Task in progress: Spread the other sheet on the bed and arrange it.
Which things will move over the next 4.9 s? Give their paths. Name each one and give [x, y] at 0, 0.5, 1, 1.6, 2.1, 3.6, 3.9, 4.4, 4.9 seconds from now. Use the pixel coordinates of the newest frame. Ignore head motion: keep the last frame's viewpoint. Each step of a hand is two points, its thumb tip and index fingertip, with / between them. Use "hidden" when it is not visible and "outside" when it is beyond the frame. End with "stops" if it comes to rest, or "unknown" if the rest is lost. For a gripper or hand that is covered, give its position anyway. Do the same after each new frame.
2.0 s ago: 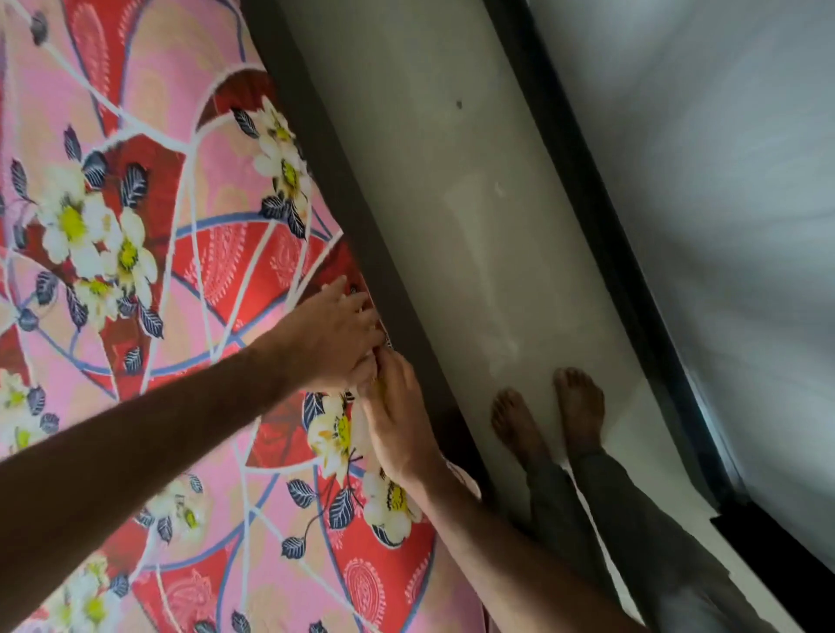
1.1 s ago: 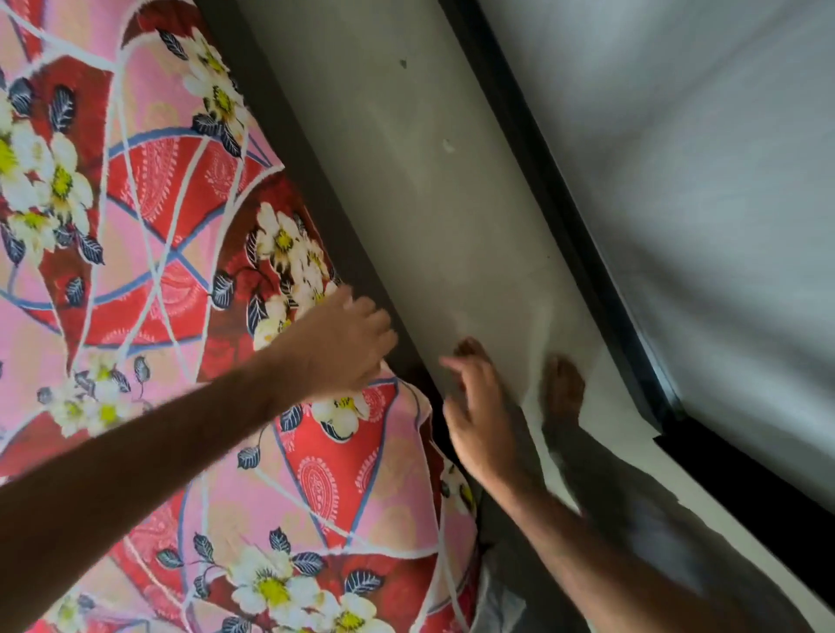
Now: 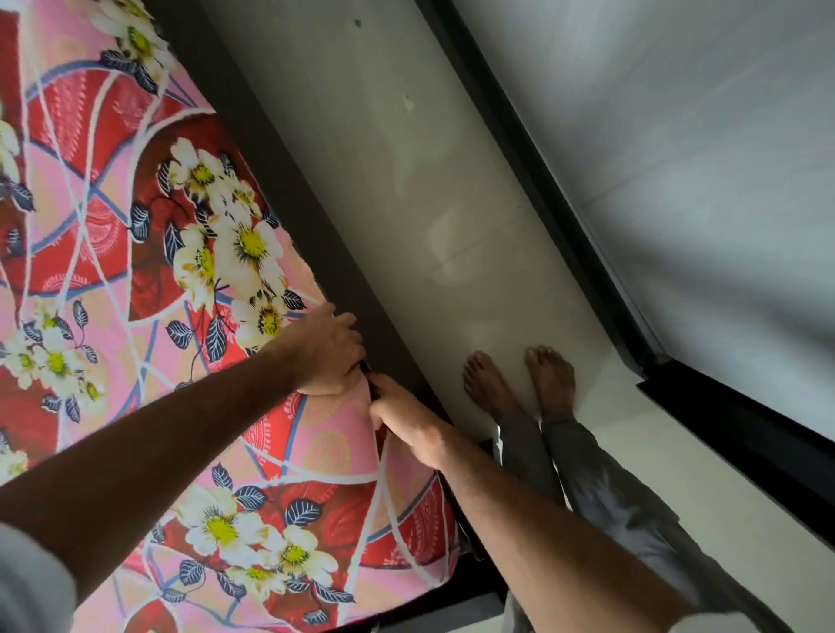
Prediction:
pink and red floral bedsheet: [144, 307] [167, 341] [190, 353] [197, 354] [194, 388] [32, 589] [76, 589] [20, 605] outside
left hand: [367, 368]/[347, 356] [391, 419]/[387, 387] [423, 458]/[403, 431] [426, 473]/[409, 444] [434, 461]/[433, 428] outside/[164, 595] outside outside outside
right hand: [372, 421]/[350, 399] [476, 447]/[457, 419] [406, 473]/[400, 474] [396, 484]/[401, 466] [487, 492]/[471, 470] outside [173, 579]/[142, 531] [74, 627]/[47, 594] outside

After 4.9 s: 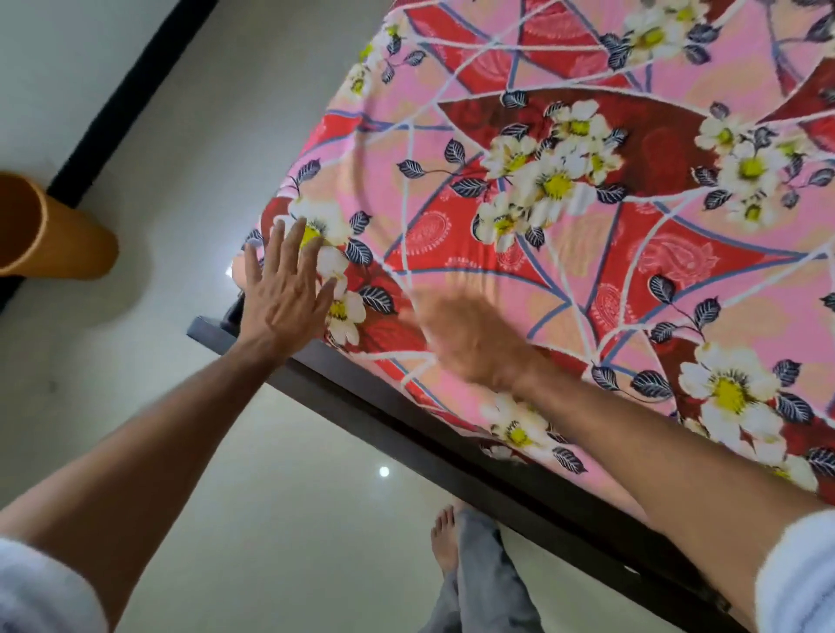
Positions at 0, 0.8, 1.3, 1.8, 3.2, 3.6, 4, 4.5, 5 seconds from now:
pink and red floral bedsheet: [600, 209] [565, 44] outside [508, 142] [475, 154] [481, 129] [523, 76] outside outside
left hand: [333, 279]/[315, 240] [219, 266]/[227, 253] [188, 123]/[226, 106] [403, 94]/[440, 90] unknown
right hand: [428, 331]/[406, 310] [275, 299]/[259, 268] [371, 172]/[385, 126] [249, 200]/[265, 170] [348, 264]/[382, 261] [306, 149]/[348, 125] [455, 122]/[500, 115] outside outside

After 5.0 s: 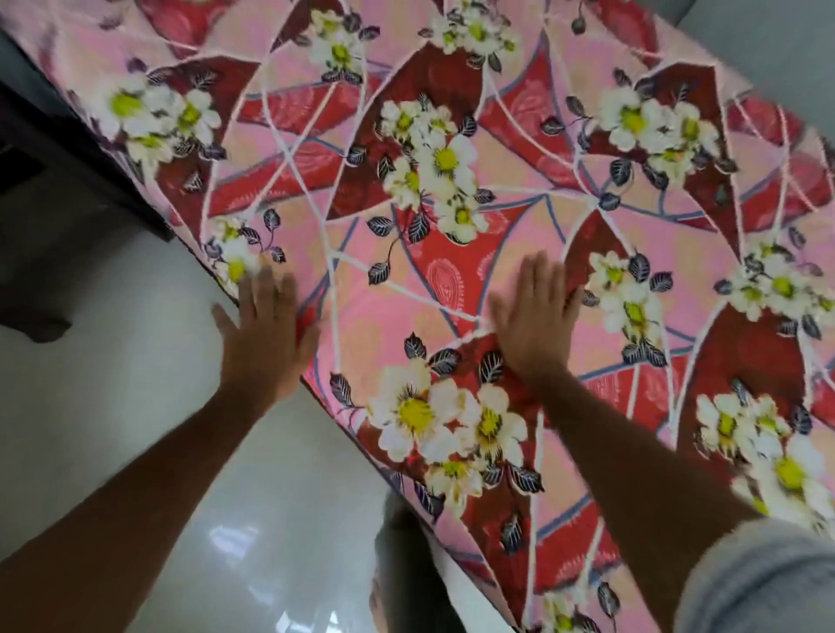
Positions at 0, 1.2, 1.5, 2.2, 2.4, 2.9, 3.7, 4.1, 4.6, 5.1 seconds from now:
pink and red floral bedsheet: [535, 235] [361, 99] [270, 47] [308, 44] [300, 20] outside outside outside outside outside
left hand: [314, 325]/[288, 288] [153, 139]/[142, 103] [71, 142]/[75, 131] [94, 48]/[83, 16] [56, 0]/outside outside outside outside outside outside
right hand: [496, 293]/[534, 259] [261, 139]/[287, 108] [114, 175]/[115, 132] [257, 11]/outside [120, 66]/[126, 25] outside outside outside outside outside

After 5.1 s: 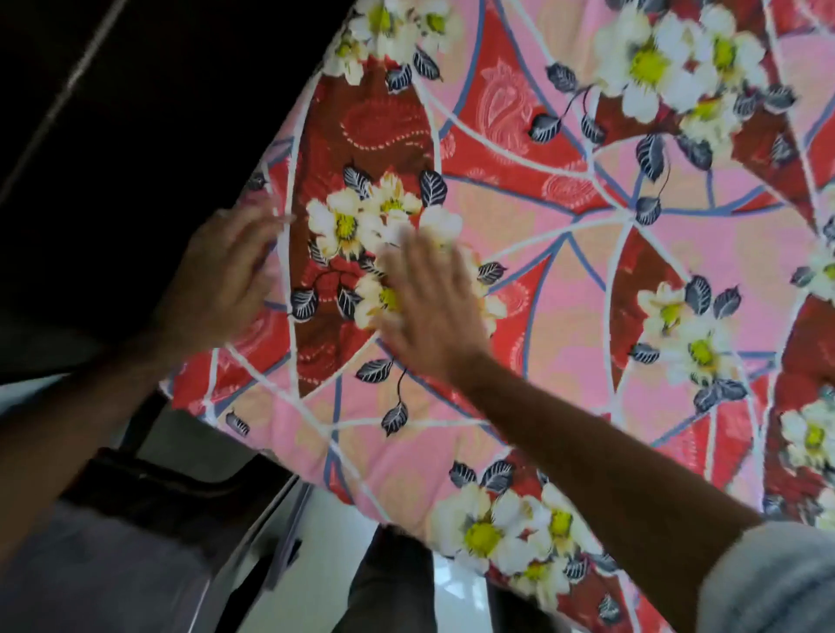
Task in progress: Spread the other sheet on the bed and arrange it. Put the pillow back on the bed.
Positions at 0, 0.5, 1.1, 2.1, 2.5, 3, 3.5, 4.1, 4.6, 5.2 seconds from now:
pink and red floral bedsheet: [574, 287] [533, 336] [644, 464] outside outside stops
left hand: [276, 261]/[288, 216] [264, 388]/[268, 337] [459, 443]/[484, 394] outside outside unknown
right hand: [378, 311]/[393, 243] [479, 409]/[465, 376] outside/[390, 605] outside outside unknown

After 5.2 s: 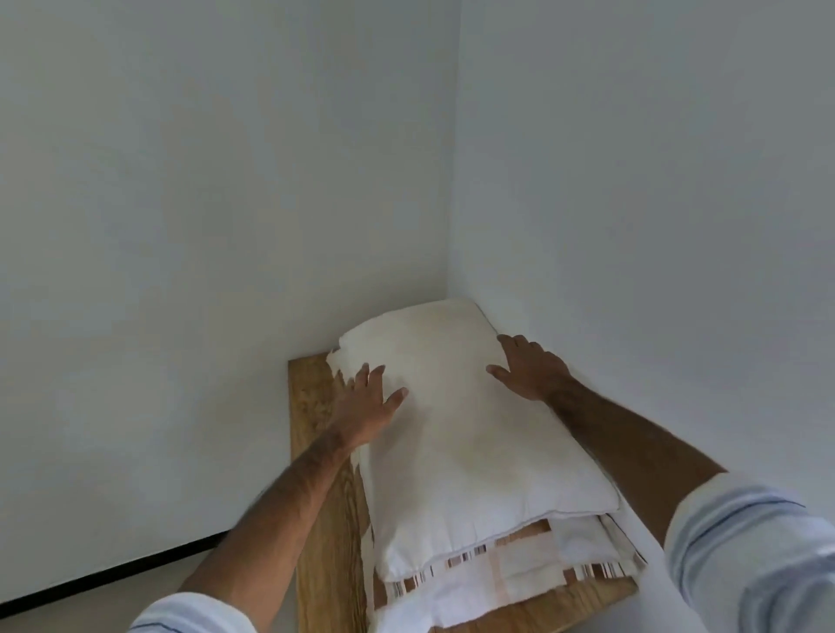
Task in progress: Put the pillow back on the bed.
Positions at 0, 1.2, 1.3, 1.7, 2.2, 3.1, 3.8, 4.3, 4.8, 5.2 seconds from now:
plain white pillow: [463, 431] [341, 494] [273, 555] hidden hidden hidden hidden hidden hidden hidden
left hand: [405, 386]/[379, 366] [142, 501]/[151, 499] outside unknown
right hand: [490, 365]/[504, 339] [347, 338]/[355, 324] [277, 379]/[288, 354] unknown

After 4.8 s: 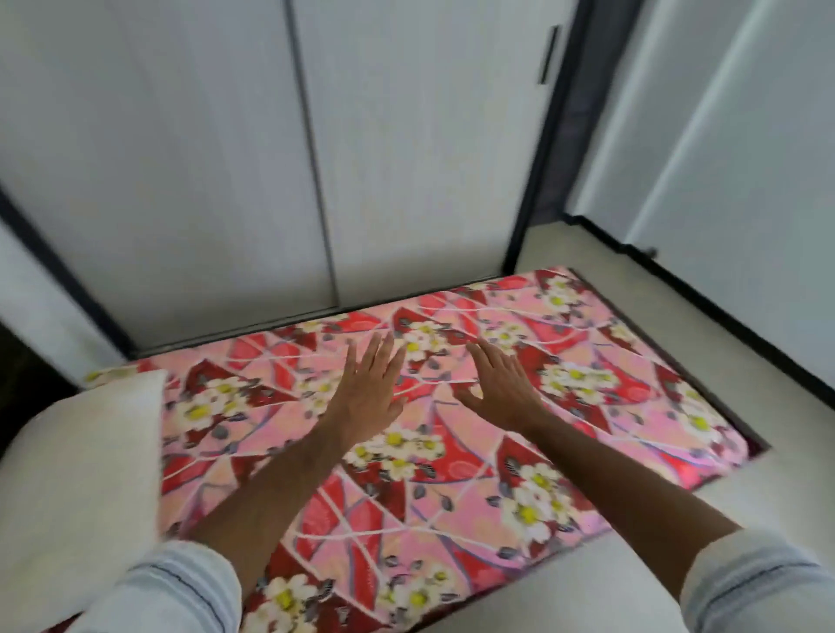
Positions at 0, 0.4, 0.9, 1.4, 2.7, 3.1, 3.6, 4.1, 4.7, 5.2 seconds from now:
brown and beige patterned pillow: outside outside outside outside outside outside outside outside [656, 446] [382, 559]
left hand: [401, 401]/[396, 352] [772, 421]/[764, 369] outside outside outside outside outside outside [618, 462]/[563, 456] [300, 536]/[239, 524]
right hand: [455, 390]/[472, 339] outside outside outside outside outside outside outside [603, 339]/[575, 322] [402, 464]/[389, 448]

